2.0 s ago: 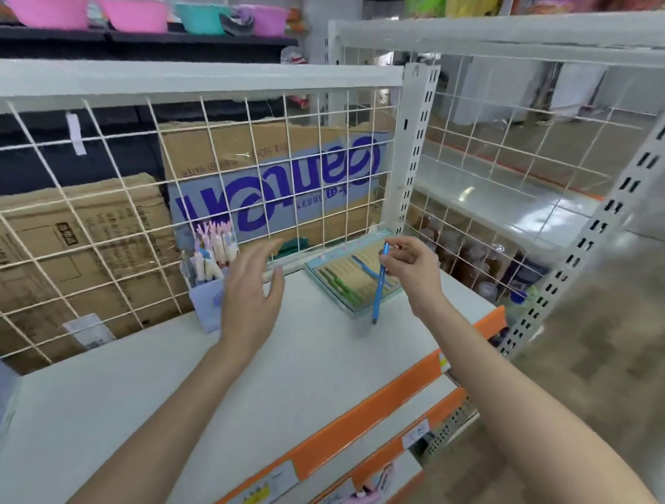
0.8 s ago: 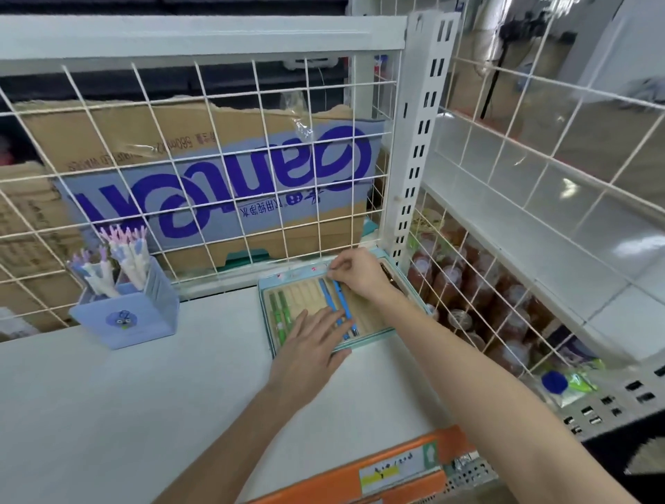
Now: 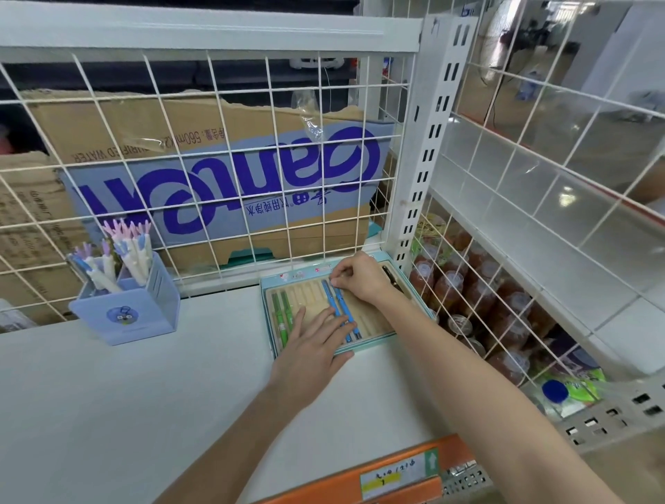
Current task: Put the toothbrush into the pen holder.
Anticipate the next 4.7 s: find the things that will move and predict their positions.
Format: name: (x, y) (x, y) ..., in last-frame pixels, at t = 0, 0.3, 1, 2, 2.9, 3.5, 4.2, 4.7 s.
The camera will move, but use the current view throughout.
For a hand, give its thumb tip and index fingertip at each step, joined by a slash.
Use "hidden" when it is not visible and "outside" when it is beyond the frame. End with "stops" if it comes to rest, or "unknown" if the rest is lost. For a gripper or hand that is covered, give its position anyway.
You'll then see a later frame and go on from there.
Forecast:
left hand: (351, 346)/(347, 327) (348, 350)/(346, 328) (345, 353)/(344, 331) (230, 357)/(242, 320) unknown
right hand: (330, 283)/(329, 280) (328, 282)/(330, 281) (334, 282)/(330, 280) (291, 275)/(298, 259) outside outside unknown

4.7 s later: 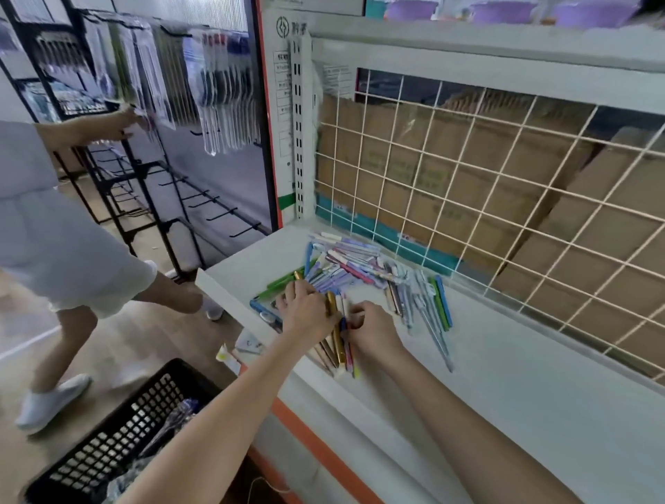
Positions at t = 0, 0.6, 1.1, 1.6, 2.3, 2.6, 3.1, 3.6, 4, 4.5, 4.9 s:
gold pen: (336, 327) (343, 320) (457, 333) outside hidden hidden hidden hidden hidden hidden hidden
white and peach pen with pink ears: (349, 335) (359, 334) (470, 350) outside hidden hidden hidden hidden hidden hidden hidden
left hand: (340, 310)/(324, 302) (348, 303)/(338, 304) (448, 317)/(445, 304) outside unknown
right hand: (344, 331)/(351, 313) (355, 329)/(351, 319) (469, 356)/(459, 334) outside unknown

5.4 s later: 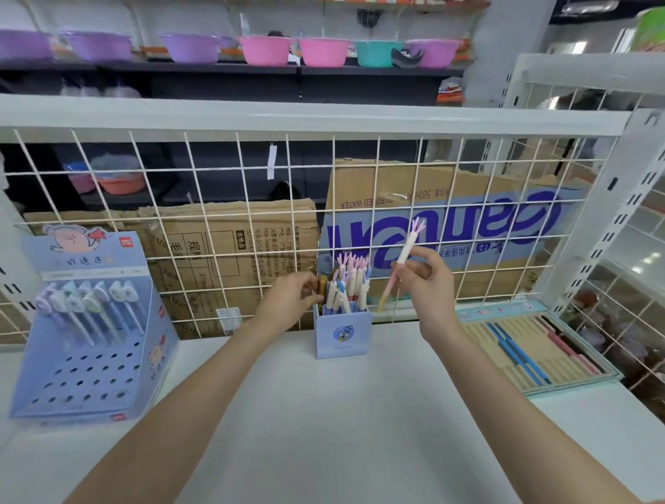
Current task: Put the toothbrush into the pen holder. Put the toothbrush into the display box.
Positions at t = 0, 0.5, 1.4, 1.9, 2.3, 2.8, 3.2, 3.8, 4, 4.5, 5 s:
white and peach pen with pink ears: (400, 264) (390, 251) (371, 268) (359, 285) hidden hidden hidden hidden hidden hidden hidden
left hand: (321, 297)/(319, 288) (315, 290)/(315, 272) (334, 346)/(340, 312) (320, 368)/(336, 317) (289, 355)/(285, 313) outside outside outside outside outside outside
right hand: (398, 266)/(404, 251) (384, 258)/(392, 245) (382, 250)/(377, 237) (384, 279)/(365, 253) (370, 310)/(357, 275) (149, 502)/(127, 461) outside outside outside outside outside

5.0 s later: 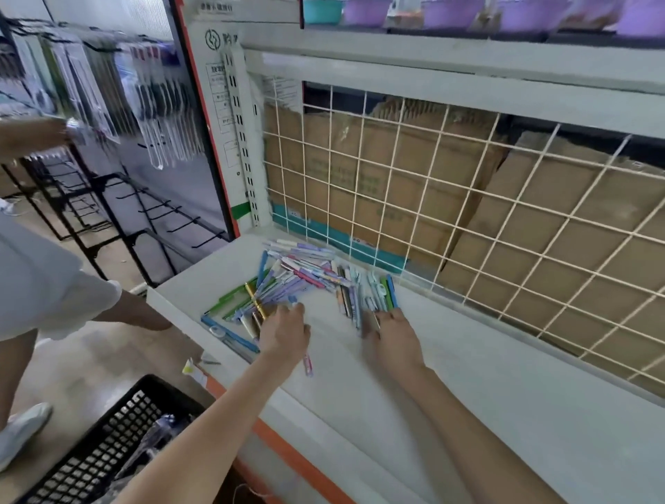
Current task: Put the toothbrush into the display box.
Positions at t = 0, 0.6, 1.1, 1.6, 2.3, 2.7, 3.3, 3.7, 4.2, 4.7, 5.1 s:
white, blue and pink pen with blue ears: (302, 338) (318, 328) (368, 365) (533, 465) outside outside outside outside outside outside outside
pale toothbrush-shaped pen with oval head: hidden (377, 338) (418, 387) outside outside outside outside outside outside outside outside
left hand: (305, 318)/(300, 306) (319, 316)/(319, 294) (373, 355)/(378, 338) (547, 459)/(549, 429) outside outside outside outside outside outside outside
right hand: (380, 336)/(373, 320) (371, 331)/(367, 324) (409, 386)/(420, 380) outside/(625, 503) outside outside outside outside outside outside outside

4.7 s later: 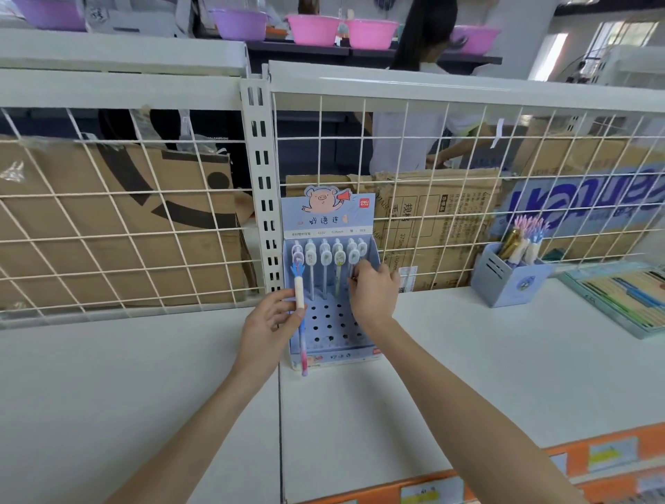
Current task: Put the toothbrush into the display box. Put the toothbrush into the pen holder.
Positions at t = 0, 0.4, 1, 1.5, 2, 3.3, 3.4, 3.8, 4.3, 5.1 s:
white, blue and pink pen with blue ears: (301, 319) (306, 323) (423, 354) (575, 272) (602, 222) (546, 249) (546, 249) hidden hidden hidden
left hand: (303, 310)/(300, 292) (311, 313)/(306, 293) (420, 349)/(413, 327) (521, 318)/(522, 294) (523, 285)/(525, 256) (523, 291)/(522, 254) (520, 291)/(516, 253) (478, 314)/(473, 279) outside/(226, 480) outside
right hand: (361, 277)/(360, 273) (351, 278)/(358, 261) (423, 327)/(420, 321) (595, 251)/(611, 232) (612, 213)/(636, 193) (560, 261)/(559, 227) (559, 262)/(557, 227) (540, 282)/(553, 240) (309, 460)/(281, 409) outside

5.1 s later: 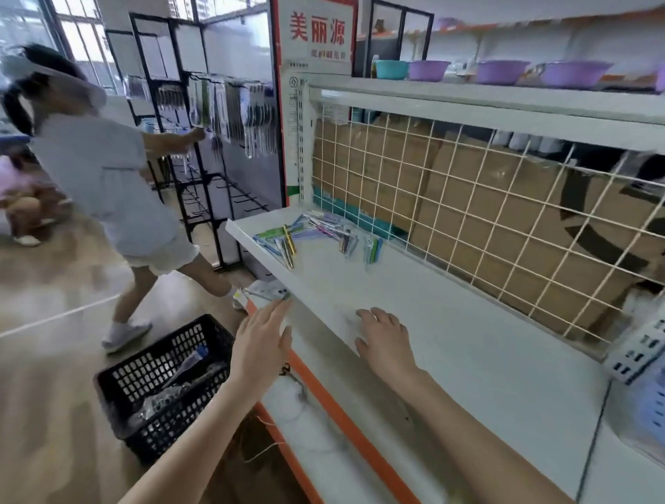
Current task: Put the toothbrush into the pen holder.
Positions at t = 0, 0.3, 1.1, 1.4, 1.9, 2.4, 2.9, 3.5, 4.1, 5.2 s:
white pen with purple ears: hidden hidden (287, 259) (287, 260) (284, 251) (278, 243) (284, 231) (373, 270) (648, 460) outside
gold pen: (289, 240) (289, 240) (289, 240) (289, 240) (291, 250) (287, 241) (313, 236) (402, 284) outside outside
left hand: (284, 330)/(286, 301) (277, 264)/(279, 243) (285, 243)/(280, 239) (290, 244)/(284, 235) (286, 238)/(277, 226) (279, 231)/(271, 221) (290, 224)/(285, 211) (380, 257)/(385, 249) outside outside
right hand: (361, 334)/(358, 306) (336, 267)/(333, 250) (298, 242)/(299, 237) (294, 242)/(294, 238) (289, 245)/(291, 250) (287, 244)/(281, 241) (308, 239)/(314, 234) (396, 286)/(403, 282) outside outside

